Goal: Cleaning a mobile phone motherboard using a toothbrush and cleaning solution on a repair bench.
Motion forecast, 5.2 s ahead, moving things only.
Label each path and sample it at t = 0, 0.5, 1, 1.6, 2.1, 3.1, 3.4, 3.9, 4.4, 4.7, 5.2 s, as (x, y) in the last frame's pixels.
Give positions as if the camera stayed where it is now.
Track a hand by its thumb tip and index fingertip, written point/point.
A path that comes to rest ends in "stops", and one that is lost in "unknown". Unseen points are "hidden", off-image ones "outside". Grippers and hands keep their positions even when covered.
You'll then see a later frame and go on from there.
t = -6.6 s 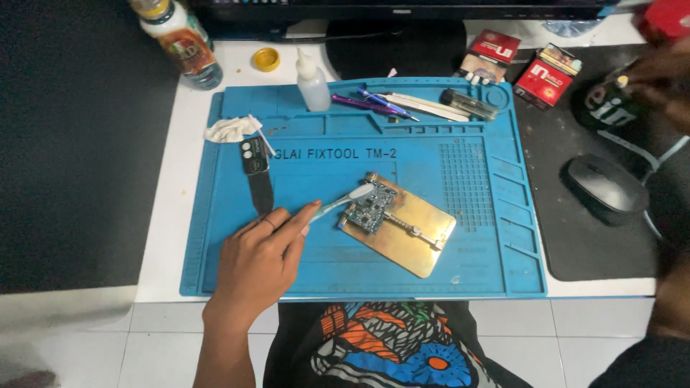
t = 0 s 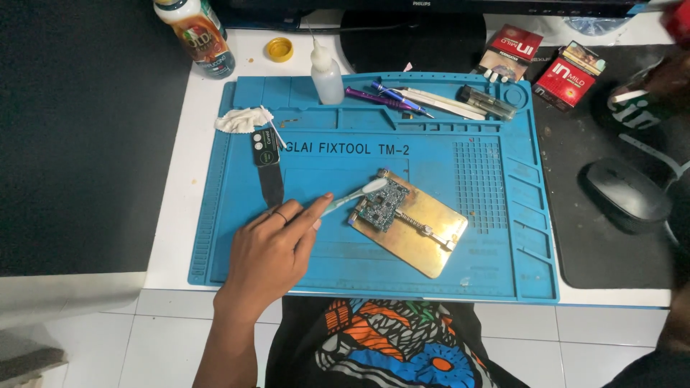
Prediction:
pale green toothbrush with white head: (332, 207) (331, 199) (321, 195) (508, 135) (419, 190) (424, 188) (435, 171) (432, 168) (432, 167) (421, 180) (413, 190)
left hand: (313, 220)/(332, 201) (311, 216)/(332, 198) (302, 215)/(320, 191) (410, 158)/(426, 150) (400, 136)/(418, 145) (355, 230)/(404, 156) (354, 229)/(404, 158) (354, 227)/(402, 169) (353, 228)/(397, 171) (355, 227)/(400, 172) (353, 227)/(404, 147)

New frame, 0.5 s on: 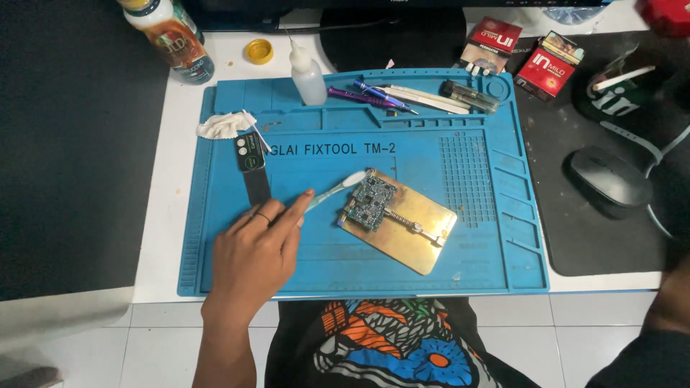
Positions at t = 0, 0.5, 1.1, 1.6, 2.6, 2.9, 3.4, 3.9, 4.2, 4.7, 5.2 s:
pale green toothbrush with white head: (316, 200) (305, 197) (486, 129) (404, 187) (409, 184) (419, 167) (416, 163) (416, 163) (406, 176) (398, 186) (399, 185)
left hand: (296, 219)/(316, 200) (287, 219)/(304, 194) (391, 156)/(407, 147) (382, 133)/(400, 142) (342, 231)/(387, 153) (341, 230)/(387, 155) (340, 228)/(386, 166) (340, 229)/(381, 169) (342, 227)/(384, 169) (340, 228)/(387, 144) (338, 229)/(385, 146)

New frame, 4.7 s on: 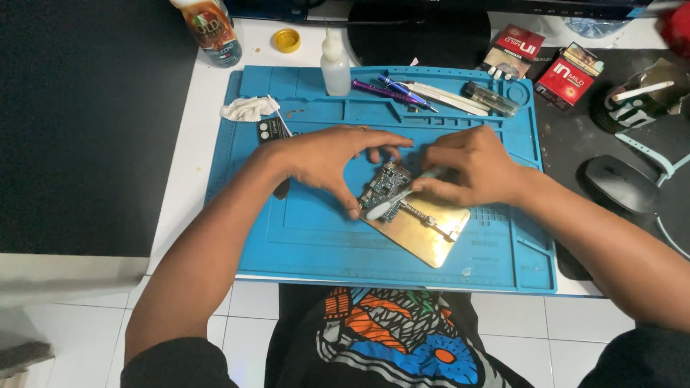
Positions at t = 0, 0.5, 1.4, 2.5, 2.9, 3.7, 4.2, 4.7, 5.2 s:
pale green toothbrush with white head: (415, 185) (415, 184) (418, 178) (438, 147) (430, 157) (422, 178) (424, 171) (435, 157) (437, 163)
left hand: (355, 221)/(407, 144) (354, 223)/(405, 145) (356, 221)/(407, 146) (352, 222)/(404, 148) (352, 222)/(404, 153) (354, 220)/(401, 166) (355, 220)/(399, 166) (352, 222)/(402, 155) (354, 220)/(402, 150)
right hand: (412, 182)/(429, 171) (411, 181)/(429, 170) (414, 176)/(431, 166) (429, 154)/(447, 147) (423, 165)/(443, 156) (415, 179)/(431, 167) (420, 169)/(437, 160) (427, 161)/(442, 153) (428, 166)/(443, 155)

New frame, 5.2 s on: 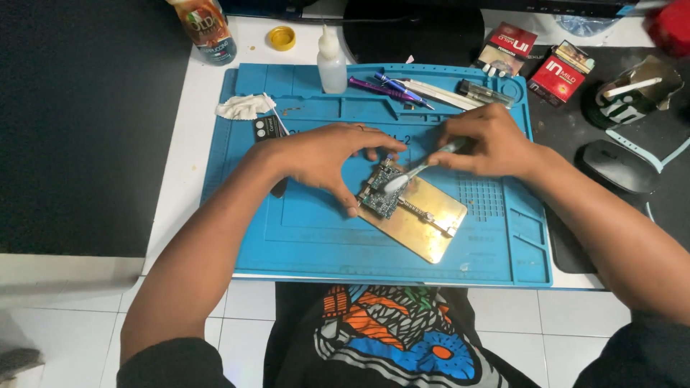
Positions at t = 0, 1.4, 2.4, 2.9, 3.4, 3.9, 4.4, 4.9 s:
pale green toothbrush with white head: (433, 161) (437, 147) (438, 148) (431, 157) (429, 160) (422, 171) (413, 180) (413, 182)
left hand: (352, 219)/(399, 148) (353, 218)/(387, 155) (353, 219)/(385, 154) (353, 220)/(385, 155) (353, 220)/(385, 155) (353, 221)/(388, 152) (353, 221)/(389, 153) (354, 221)/(395, 150)
right hand: (425, 164)/(439, 153) (427, 155)/(443, 147) (427, 154)/(443, 147) (425, 160)/(442, 151) (421, 161)/(439, 152) (417, 168)/(434, 158) (412, 175)/(428, 163) (409, 178)/(424, 166)

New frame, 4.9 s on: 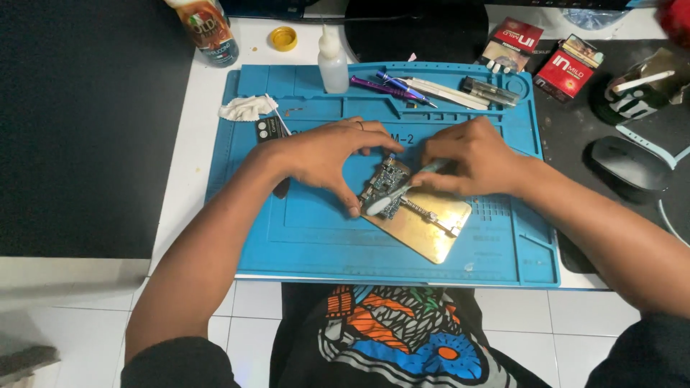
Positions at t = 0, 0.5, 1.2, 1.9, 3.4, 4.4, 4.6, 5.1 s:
pale green toothbrush with white head: (415, 181) (416, 185) (445, 142) (416, 178) (431, 156) (441, 145) (419, 175) (422, 170)
right hand: (411, 177)/(427, 165) (413, 180)/(430, 169) (434, 147)/(453, 141) (413, 173)/(432, 163) (425, 159)/(444, 150) (433, 152)/(450, 144) (416, 170)/(434, 160) (419, 167)/(436, 157)

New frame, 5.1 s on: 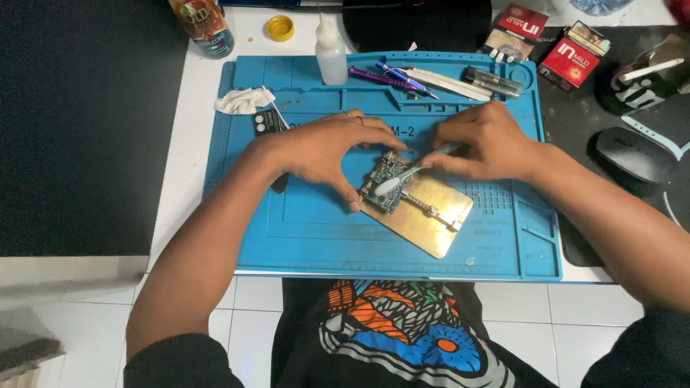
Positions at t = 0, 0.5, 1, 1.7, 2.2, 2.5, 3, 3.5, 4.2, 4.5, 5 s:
pale green toothbrush with white head: (424, 164) (439, 142) (444, 138) (440, 146) (446, 137) (426, 161) (426, 161) (425, 164) (445, 141) (421, 166) (422, 163)
right hand: (421, 160)/(439, 150) (433, 142)/(452, 132) (438, 141)/(455, 134) (434, 146)/(451, 138) (439, 140)/(457, 133) (422, 160)/(439, 148) (423, 161)/(440, 149) (420, 161)/(438, 151) (436, 143)/(454, 136) (415, 166)/(432, 154) (418, 161)/(435, 150)

